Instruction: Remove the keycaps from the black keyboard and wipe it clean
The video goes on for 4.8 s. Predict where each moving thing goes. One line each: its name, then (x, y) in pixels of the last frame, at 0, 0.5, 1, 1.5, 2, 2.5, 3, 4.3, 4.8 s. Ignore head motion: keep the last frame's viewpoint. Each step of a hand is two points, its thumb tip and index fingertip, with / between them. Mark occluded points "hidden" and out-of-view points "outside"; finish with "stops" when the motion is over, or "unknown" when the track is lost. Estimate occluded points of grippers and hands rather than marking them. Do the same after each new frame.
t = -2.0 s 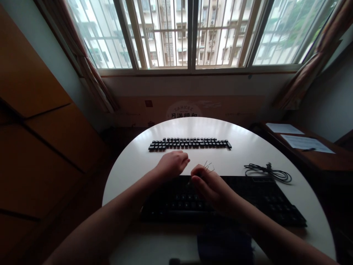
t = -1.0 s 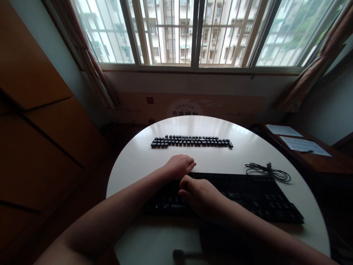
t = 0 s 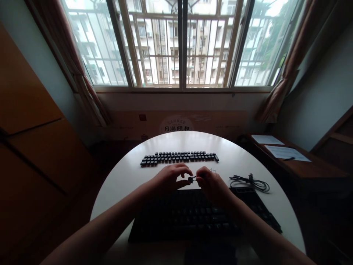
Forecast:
wire keycap puller: (202, 176) (200, 176) (201, 179) (199, 180) (199, 180) (198, 179) (199, 180) (195, 187) (187, 193)
black keycap: (190, 180) (192, 175) (159, 152) (156, 162) (156, 161) (156, 161) (160, 164) stops
left hand: (190, 183)/(192, 179) (192, 181)/(191, 177) (162, 155)/(164, 152) (159, 166)/(161, 164) (158, 166)/(160, 165) (158, 163)/(159, 162) (155, 164)/(156, 161) (192, 188)/(188, 191) (191, 189)/(188, 191)
right hand: (196, 179)/(197, 179) (194, 177)/(195, 178) (194, 177)/(196, 179) (192, 181)/(195, 183) (192, 182)/(195, 184) (193, 182)/(195, 183) (193, 182)/(195, 184) (189, 193)/(190, 199) (180, 198)/(181, 203)

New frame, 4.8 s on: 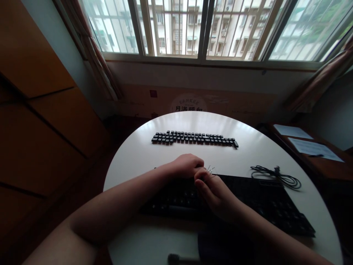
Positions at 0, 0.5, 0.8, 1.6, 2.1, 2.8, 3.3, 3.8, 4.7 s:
wire keycap puller: (204, 177) (199, 180) (196, 186) (223, 165) (224, 161) (230, 158) (225, 161) stops
black keycap: hidden hidden hidden (206, 172) (209, 162) (197, 147) (173, 135) (177, 143) (172, 140)
left hand: (205, 171)/(200, 173) (206, 171)/(198, 173) (205, 170)/(198, 173) (205, 169)/(200, 172) (208, 167)/(212, 163) (199, 152)/(203, 147) (175, 137)/(178, 136) (176, 146)/(179, 143) (174, 143)/(175, 140)
right hand: (196, 181)/(196, 185) (192, 187)/(194, 189) (189, 192)/(191, 193) (215, 167)/(214, 171) (216, 162)/(216, 164) (222, 158)/(221, 162) (217, 163)/(219, 165) stops

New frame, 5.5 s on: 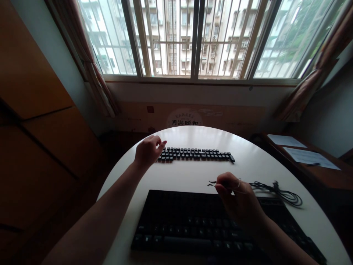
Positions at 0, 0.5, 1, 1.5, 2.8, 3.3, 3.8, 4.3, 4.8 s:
wire keycap puller: (222, 185) (221, 195) (207, 199) (204, 212) (224, 194) (230, 190) (230, 192) (230, 193) (229, 198)
black keycap: hidden hidden hidden hidden (210, 194) (179, 157) (177, 164) (176, 159) (174, 158)
left hand: (166, 144)/(161, 147) (203, 187)/(195, 191) (203, 187)/(195, 192) (204, 188)/(195, 193) (208, 200)/(205, 192) (181, 160)/(183, 159) (177, 166)/(179, 163) (176, 161)/(177, 159) (175, 160)/(176, 157)
right hand: (215, 187)/(217, 190) (212, 199)/(215, 205) (200, 204)/(200, 210) (195, 220)/(198, 224) (215, 197)/(216, 198) (222, 193)/(224, 196) (223, 194)/(226, 198) (223, 196)/(226, 199) (222, 202)/(226, 205)

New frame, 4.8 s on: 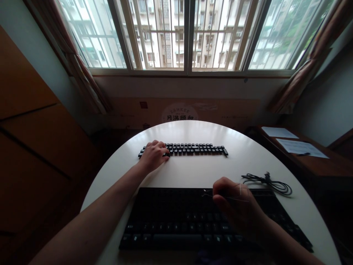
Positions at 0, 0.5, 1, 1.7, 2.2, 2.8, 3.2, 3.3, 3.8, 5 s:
wire keycap puller: (218, 194) (219, 195) (209, 198) (202, 209) (203, 208) (214, 201) (219, 188) (220, 187) (218, 189) (220, 184)
black keycap: hidden hidden hidden hidden hidden (192, 204) (200, 190) (202, 189) (200, 190) (174, 161)
left hand: (167, 157)/(168, 154) (166, 149)/(165, 146) (198, 184)/(189, 187) (199, 185)/(189, 190) (198, 184)/(190, 190) (198, 185)/(189, 190) (199, 179)/(200, 180) (202, 184)/(203, 181) (200, 196)/(204, 190) (174, 165)/(176, 163)
right hand: (212, 198)/(215, 201) (214, 201)/(217, 203) (201, 207)/(205, 211) (192, 219)/(197, 220) (194, 217)/(197, 218) (209, 202)/(208, 207) (213, 193)/(213, 195) (214, 192)/(214, 194) (210, 191)/(211, 194) (213, 188)/(214, 193)

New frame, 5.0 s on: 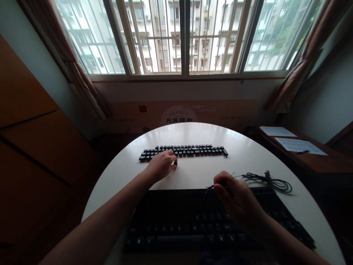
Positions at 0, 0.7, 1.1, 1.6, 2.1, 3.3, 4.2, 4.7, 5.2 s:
wire keycap puller: (221, 183) (221, 185) (220, 185) (220, 185) (218, 190) (209, 206) (218, 184) (218, 190) (228, 183)
black keycap: hidden hidden hidden hidden hidden hidden (199, 185) (202, 187) (206, 176)
left hand: (175, 167)/(177, 164) (173, 161)/(174, 159) (173, 159)/(173, 157) (173, 158)/(173, 156) (184, 167)/(182, 170) (199, 184)/(193, 186) (200, 193)/(206, 183) (201, 193)/(205, 183) (205, 180)/(211, 175)
right hand: (213, 187)/(216, 192) (214, 187)/(216, 193) (213, 188)/(215, 193) (213, 188)/(215, 193) (212, 193)/(214, 199) (203, 218)/(207, 220) (212, 187)/(211, 189) (209, 193)/(212, 195) (220, 187)/(221, 188)

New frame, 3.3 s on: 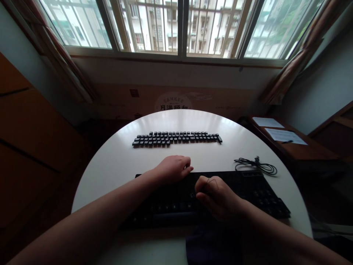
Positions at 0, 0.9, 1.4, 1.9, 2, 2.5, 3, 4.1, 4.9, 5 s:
wire keycap puller: (203, 187) (213, 166) (212, 172) (223, 165) (227, 162) (223, 156) (223, 158) (223, 161) (211, 174) (209, 175)
black keycap: hidden (194, 167) (195, 169) (199, 158) (197, 150) (176, 133) (172, 146) (171, 142) (172, 145) (172, 145)
left hand: (192, 169)/(187, 170) (194, 176)/(200, 167) (195, 176)/(199, 167) (201, 163)/(206, 159) (198, 153)/(204, 150) (177, 135)/(179, 135) (171, 148)/(174, 148) (171, 145)/(173, 141) (205, 171)/(200, 172) (205, 172)/(199, 173)
right hand: (196, 197)/(200, 199) (206, 169)/(205, 171) (203, 175)/(206, 177) (215, 169)/(215, 170) (221, 163)/(221, 166) (218, 157)/(218, 161) (217, 159)/(218, 163) (216, 161)/(219, 165) (206, 185)/(210, 188) (205, 186)/(209, 189)

